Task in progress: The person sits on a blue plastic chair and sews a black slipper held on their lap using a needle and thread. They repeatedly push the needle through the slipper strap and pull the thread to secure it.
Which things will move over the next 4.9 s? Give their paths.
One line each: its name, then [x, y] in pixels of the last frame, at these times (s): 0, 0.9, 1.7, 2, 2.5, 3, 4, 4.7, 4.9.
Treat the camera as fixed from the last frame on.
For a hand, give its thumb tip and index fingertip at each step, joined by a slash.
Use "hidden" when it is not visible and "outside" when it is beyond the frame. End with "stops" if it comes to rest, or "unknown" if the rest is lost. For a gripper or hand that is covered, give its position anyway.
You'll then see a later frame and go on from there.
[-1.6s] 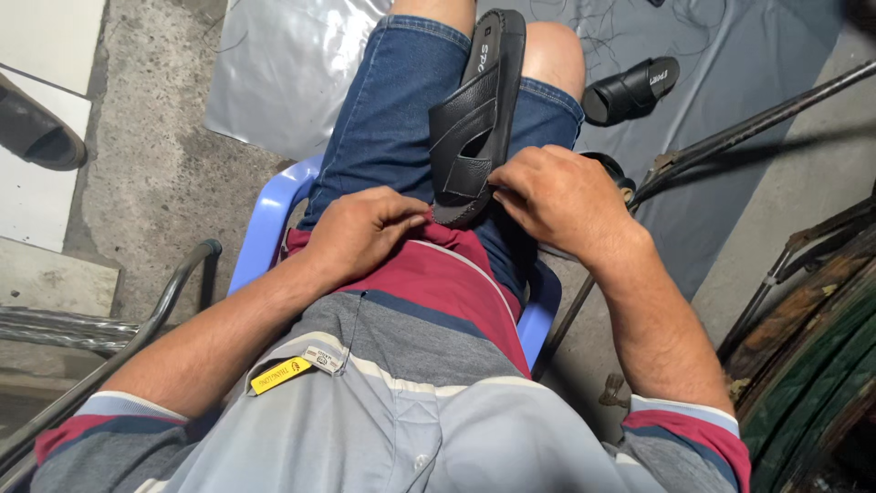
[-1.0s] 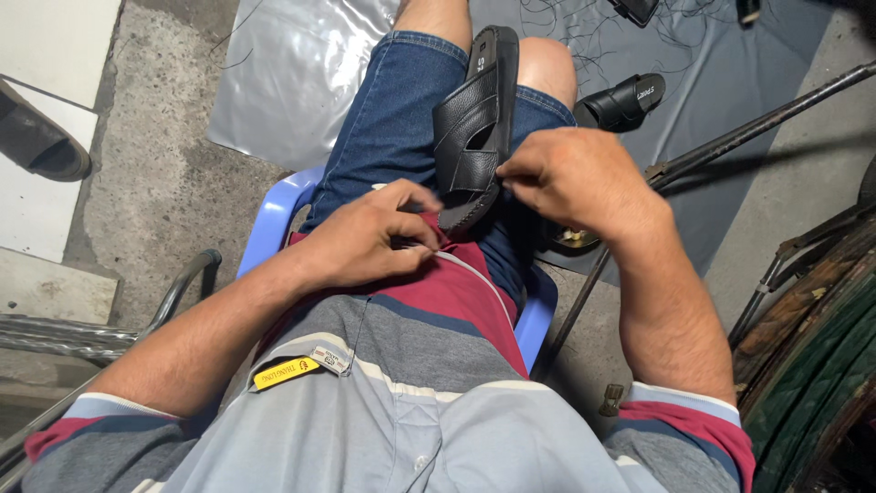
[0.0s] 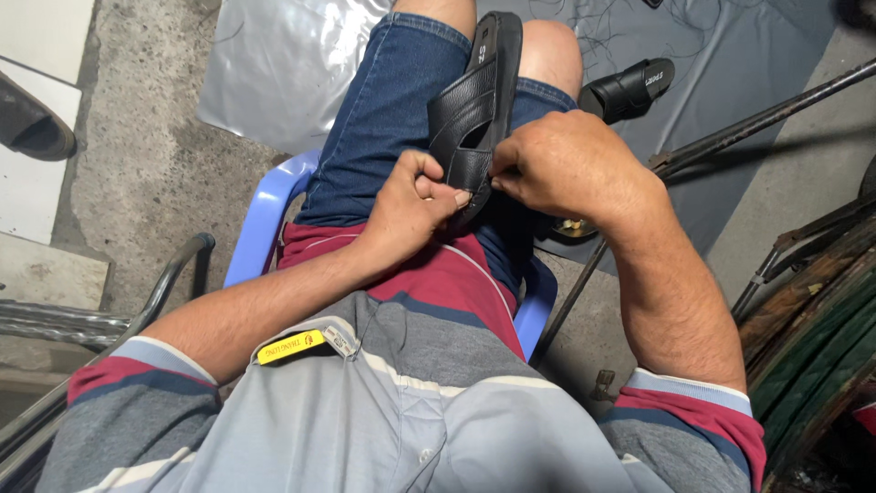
black slipper: [474, 120] [467, 115] [472, 120] [468, 119] [470, 121] [469, 116] [479, 103] stops
brass-tipped sewing awl: hidden hidden hidden hidden hidden [561, 174] [539, 169] [523, 200] [542, 189]
left hand: [466, 198]/[445, 177] [446, 200]/[430, 182] [448, 204]/[434, 191] [456, 195]/[430, 185] [440, 199]/[445, 173] [471, 208]/[481, 157] [488, 168]/[495, 162] [486, 189]/[500, 174] [475, 187]/[484, 180]
right hand: [501, 181]/[500, 173] [475, 164]/[482, 161] [488, 177]/[495, 168] [484, 178]/[488, 167] [491, 188]/[507, 194] [569, 209]/[535, 163] [502, 164]/[497, 148] [490, 204]/[491, 213] [514, 172]/[518, 188]

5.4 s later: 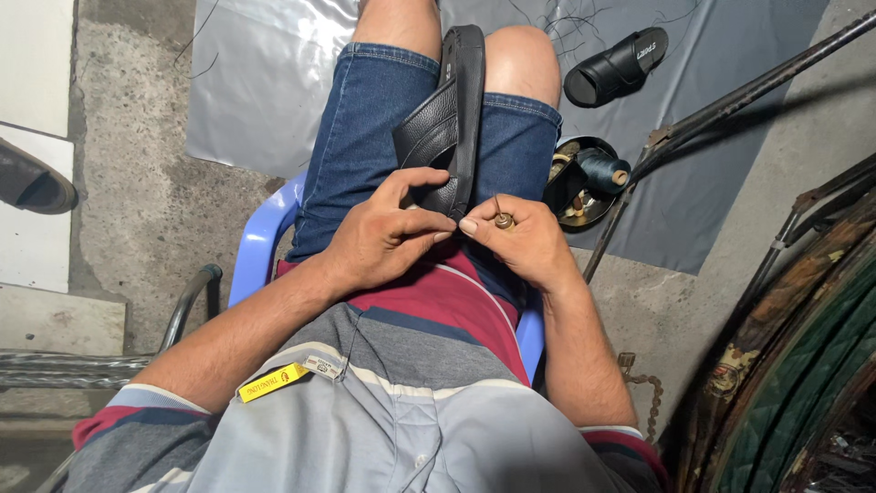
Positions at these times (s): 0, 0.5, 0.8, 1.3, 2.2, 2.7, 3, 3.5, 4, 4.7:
black slipper: [443, 131] [443, 139] [444, 137] [444, 137] [441, 150] [439, 151] [442, 147] [445, 147] [456, 144] [461, 145]
brass-tipped sewing awl: [502, 219] [850, 277] [516, 229] [516, 192] [507, 229] [500, 227] [511, 247] [541, 250] [499, 233] [500, 226]
black sewing thread: [458, 222] [488, 215] [467, 207] [470, 191] hidden hidden hidden hidden hidden hidden
left hand: [445, 230]/[450, 225] [426, 237]/[437, 230] [410, 230]/[410, 226] [404, 336]/[407, 365] [417, 248]/[431, 235] [413, 244]/[426, 231] [307, 186]/[291, 204] [435, 224]/[435, 188] [451, 188]/[448, 199] [458, 189]/[455, 201]
right hand: [467, 226]/[470, 221] outside [484, 227]/[483, 192] [479, 190]/[479, 183] [470, 218]/[464, 212] [471, 216]/[464, 204] [479, 239]/[470, 228] [513, 245]/[512, 205] [493, 233]/[477, 219] [502, 233]/[480, 215]

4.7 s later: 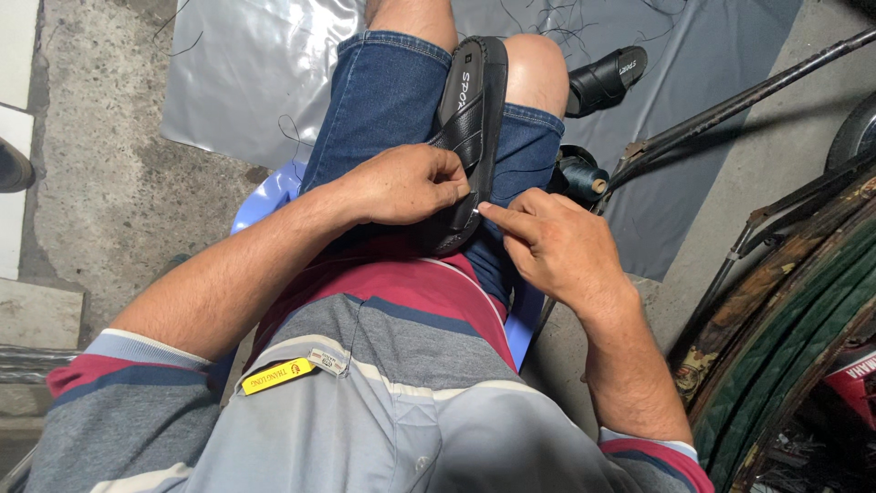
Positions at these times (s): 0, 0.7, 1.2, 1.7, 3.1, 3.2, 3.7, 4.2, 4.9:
left hand: [464, 185]/[459, 197] [470, 191]/[468, 200] [419, 240]/[424, 230] [417, 259]/[420, 251] [449, 243]/[432, 220] [445, 247]/[429, 223] [437, 235]/[421, 216] [436, 239]/[419, 220] [360, 282]/[373, 270]
right hand: [506, 230]/[485, 212] [476, 223]/[486, 218] [493, 224]/[493, 218] [479, 222]/[483, 219] [482, 232]/[489, 222] [484, 233]/[492, 230] [470, 222]/[470, 214] [464, 227]/[468, 221] [471, 225]/[477, 214]

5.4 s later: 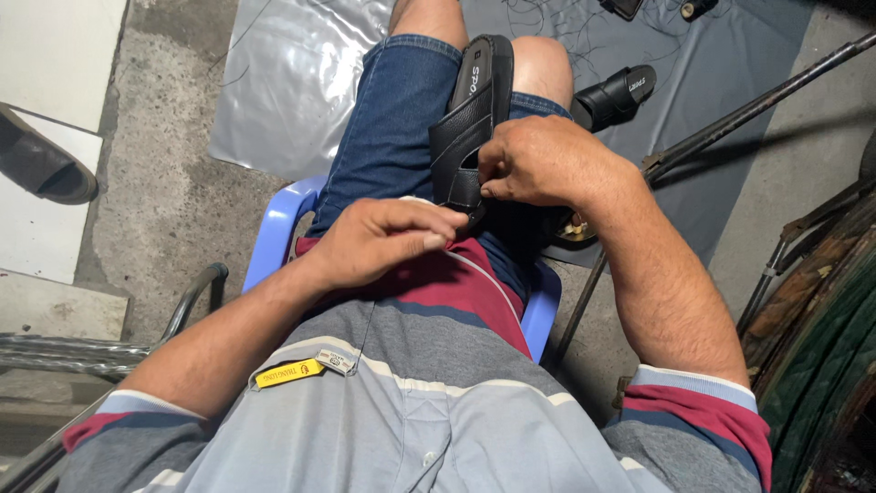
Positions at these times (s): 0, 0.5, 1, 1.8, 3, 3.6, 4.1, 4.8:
black slipper: [471, 134] [459, 132] [453, 134] [464, 139] [481, 116] [475, 125] [471, 123] [464, 122]
brass-tipped sewing awl: hidden hidden hidden hidden [544, 205] [544, 216] [797, 242] [503, 188]
black sewing thread: hidden hidden hidden hidden [496, 186] [485, 227] hidden hidden
left hand: [443, 244]/[453, 238] [438, 198]/[420, 184] [441, 188]/[415, 168] [435, 219]/[473, 172] [475, 196]/[478, 191] [464, 226]/[466, 223] [453, 227]/[459, 226] [451, 309]/[454, 329]
right hand: [481, 194]/[484, 182] [482, 153]/[495, 152] [477, 153]/[487, 152] [529, 209]/[497, 193] [508, 198]/[512, 213] [502, 220]/[499, 221] [801, 201]/[786, 198] [474, 172]/[469, 167]

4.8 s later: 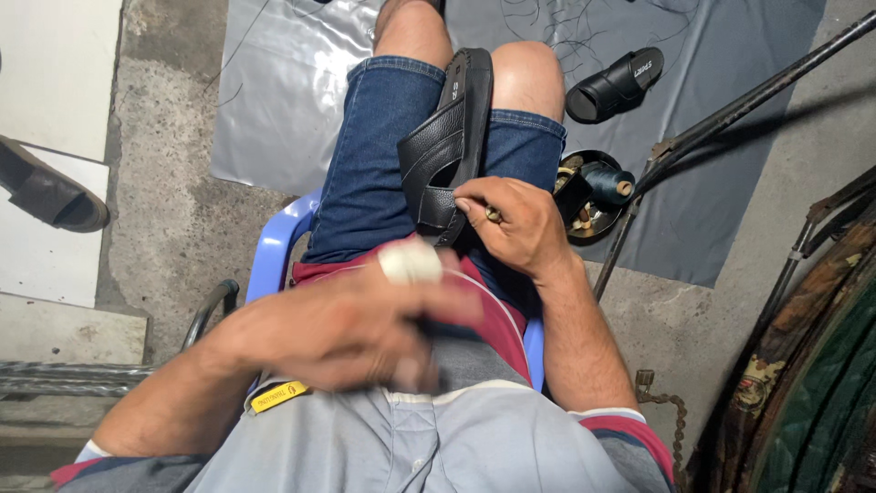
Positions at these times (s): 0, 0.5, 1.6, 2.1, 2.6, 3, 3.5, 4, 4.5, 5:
black slipper: [448, 148] [449, 154] [446, 164] [452, 154] [450, 164] [460, 150] [462, 142] [463, 162] [461, 170] [432, 179]
brass-tipped sewing awl: [491, 214] [512, 230] [476, 241] [480, 238] [478, 253] [489, 245] [514, 227] [520, 109] [492, 106] [440, 102]
left hand: [424, 372]/[431, 385] [418, 235]/[415, 233] [274, 170]/[257, 147] [450, 215]/[448, 191] [463, 236]/[431, 235] [460, 214]/[444, 234] [464, 218]/[443, 225] [460, 236]/[441, 247] [441, 260]/[414, 254] [424, 254]/[415, 272]
right hand: [460, 198]/[454, 194] [481, 215]/[476, 208] [436, 250]/[468, 203] [444, 243]/[474, 195] [448, 254]/[472, 208] [455, 248]/[480, 202] [479, 231]/[485, 195] [482, 104]/[509, 34] [460, 95]/[468, 69] [410, 103]/[416, 82]

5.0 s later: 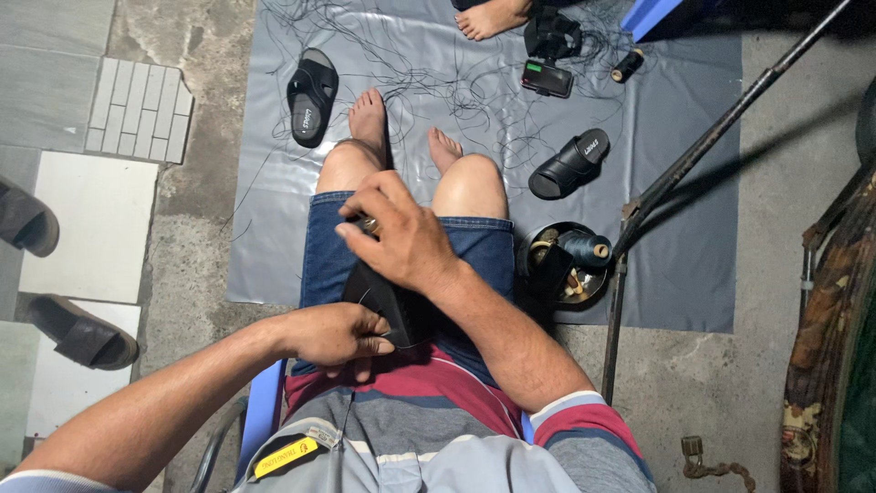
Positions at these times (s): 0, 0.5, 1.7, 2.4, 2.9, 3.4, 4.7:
black slipper: [378, 282] [389, 267] [400, 267] stops
brass-tipped sewing awl: [368, 225] [406, 199] [417, 194] stops
left hand: [386, 346]/[382, 364] [388, 328]/[391, 311] [394, 324]/[405, 304] [397, 328]/[394, 335] [400, 322]/[398, 314] [396, 342]/[396, 305] [392, 348]/[395, 317]
right hand: [345, 230]/[346, 214] [377, 201]/[385, 192] [381, 195]/[387, 181] [384, 196]/[388, 182] stops

